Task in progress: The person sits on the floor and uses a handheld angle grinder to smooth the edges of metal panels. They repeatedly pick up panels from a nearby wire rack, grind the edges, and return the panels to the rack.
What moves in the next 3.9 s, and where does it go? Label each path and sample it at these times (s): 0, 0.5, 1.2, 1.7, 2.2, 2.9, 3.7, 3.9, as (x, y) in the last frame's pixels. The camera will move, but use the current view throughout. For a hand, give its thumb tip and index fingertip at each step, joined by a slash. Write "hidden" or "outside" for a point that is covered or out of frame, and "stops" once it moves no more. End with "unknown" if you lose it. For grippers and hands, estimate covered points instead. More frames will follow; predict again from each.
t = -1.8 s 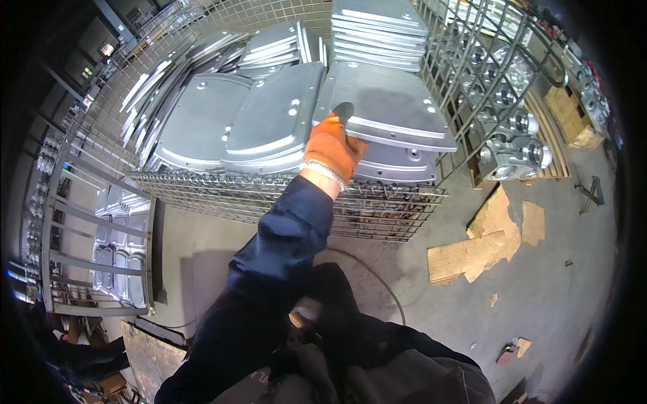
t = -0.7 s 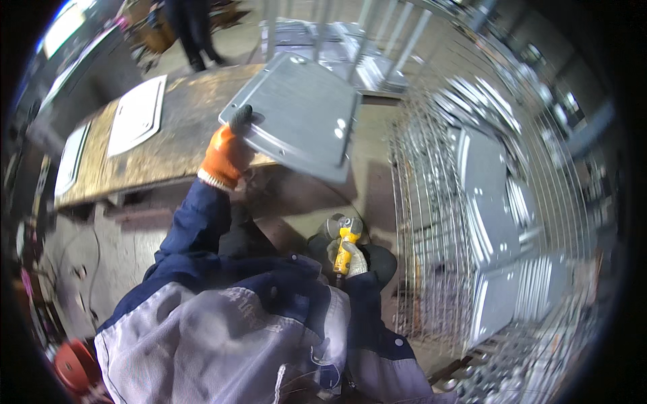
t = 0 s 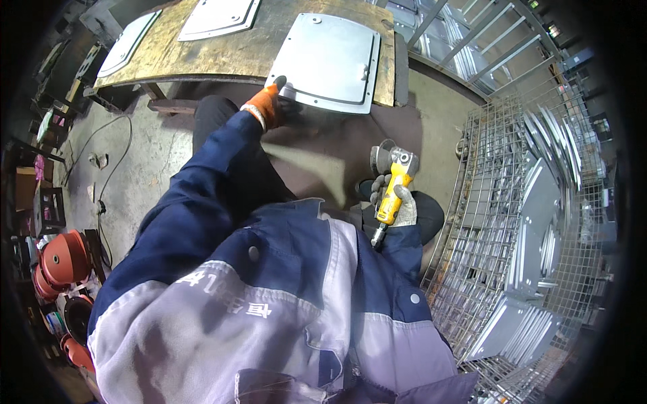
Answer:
gray metal panel: (327, 61) (298, 56) (298, 56) (298, 56) (298, 56) (298, 56) (330, 61) (326, 67)
yellow angle grinder: (394, 184) (331, 123) (304, 91) (342, 111) (396, 121) (304, 120) (419, 161) (418, 157)
left hand: (286, 94)/(295, 93) (327, 136)/(347, 141) (300, 88)/(329, 92) (344, 107)/(366, 115) (398, 121)/(413, 134) (304, 121)/(317, 135) (335, 103)/(344, 106) (312, 118)/(320, 116)
right hand: (398, 189)/(388, 179) (331, 138)/(329, 129) (296, 98)/(303, 101) (338, 120)/(344, 116) (389, 127)/(391, 125) (308, 132)/(305, 127) (423, 158)/(414, 154) (422, 155)/(413, 148)

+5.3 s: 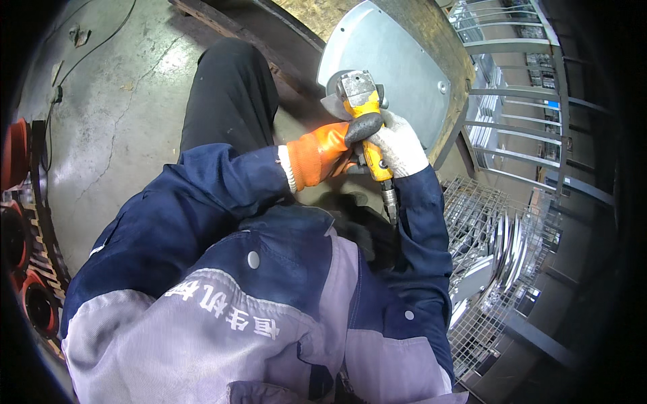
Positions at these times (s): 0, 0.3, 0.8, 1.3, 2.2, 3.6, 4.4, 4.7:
gray metal panel: (389, 73) (389, 73) (389, 73) (389, 73) (389, 73) (369, 75) (375, 73) (375, 73)
yellow angle grinder: (365, 119) (378, 135) (406, 155) (433, 183) (343, 141) (425, 201) (373, 178) (340, 132)
left hand: (368, 121)/(381, 136) (386, 138)/(397, 155) (424, 172)/(424, 174) (447, 194)/(447, 202) (363, 157)/(364, 159) (310, 76)/(306, 73) (300, 69)/(289, 50) (330, 174)/(339, 175)
right hand: (362, 127)/(358, 117) (374, 147)/(374, 133) (398, 166)/(397, 155) (428, 187)/(426, 180) (336, 156)/(341, 136) (429, 207)/(421, 192) (365, 189)/(364, 179) (333, 142)/(332, 132)

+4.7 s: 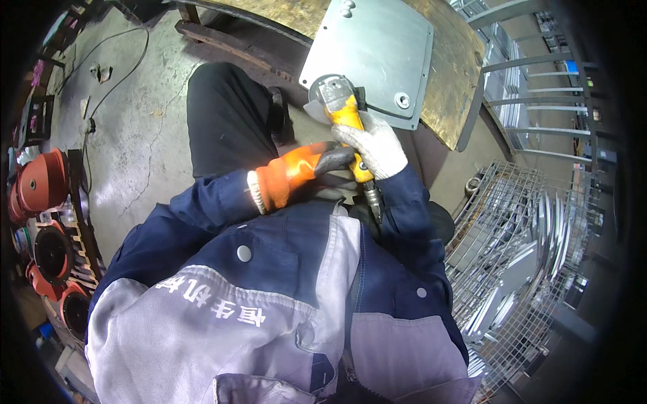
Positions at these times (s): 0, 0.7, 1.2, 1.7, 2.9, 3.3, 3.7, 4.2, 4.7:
gray metal panel: (372, 59) (372, 59) (372, 59) (372, 59) (383, 78) (378, 66) (383, 50) (380, 63) (381, 63)
yellow angle grinder: (346, 121) (390, 146) (415, 165) (323, 129) (442, 197) (433, 196) (408, 176) (409, 183) (340, 88)
left hand: (336, 160)/(349, 162) (399, 186)/(408, 182) (406, 208)/(425, 186) (336, 156)/(342, 139) (335, 105)/(358, 125) (295, 65)/(298, 51) (317, 64)/(335, 78) (326, 65)/(335, 64) (328, 91)/(356, 98)
right hand: (338, 131)/(340, 123) (384, 154)/(382, 146) (410, 166)/(406, 159) (324, 139)/(324, 128) (444, 199)/(437, 187) (432, 205)/(426, 187) (403, 190)/(400, 173) (402, 191)/(401, 180) (338, 94)/(334, 95)

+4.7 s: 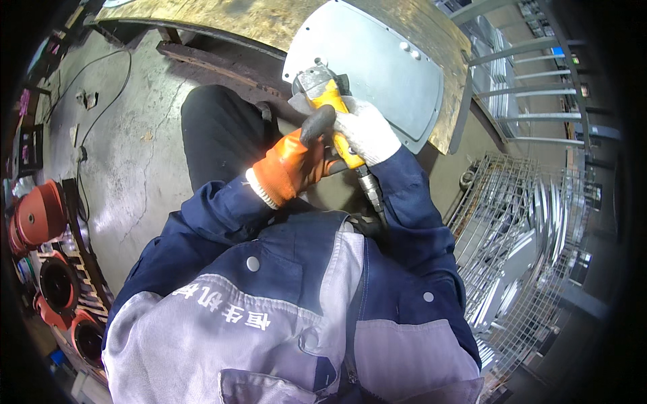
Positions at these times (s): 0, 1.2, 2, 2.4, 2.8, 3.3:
yellow angle grinder: (330, 109) (425, 177) (290, 114) (333, 141) (344, 152) (325, 141)
left hand: (318, 116)/(347, 118) (437, 194)/(440, 194) (308, 136)/(314, 121) (339, 167)/(347, 161) (348, 202)/(353, 171) (349, 179)/(348, 155)
right hand: (329, 115)/(324, 116) (417, 175)/(417, 172) (293, 121)/(295, 118) (326, 148)/(332, 140) (334, 160)/(347, 147) (336, 154)/(334, 137)

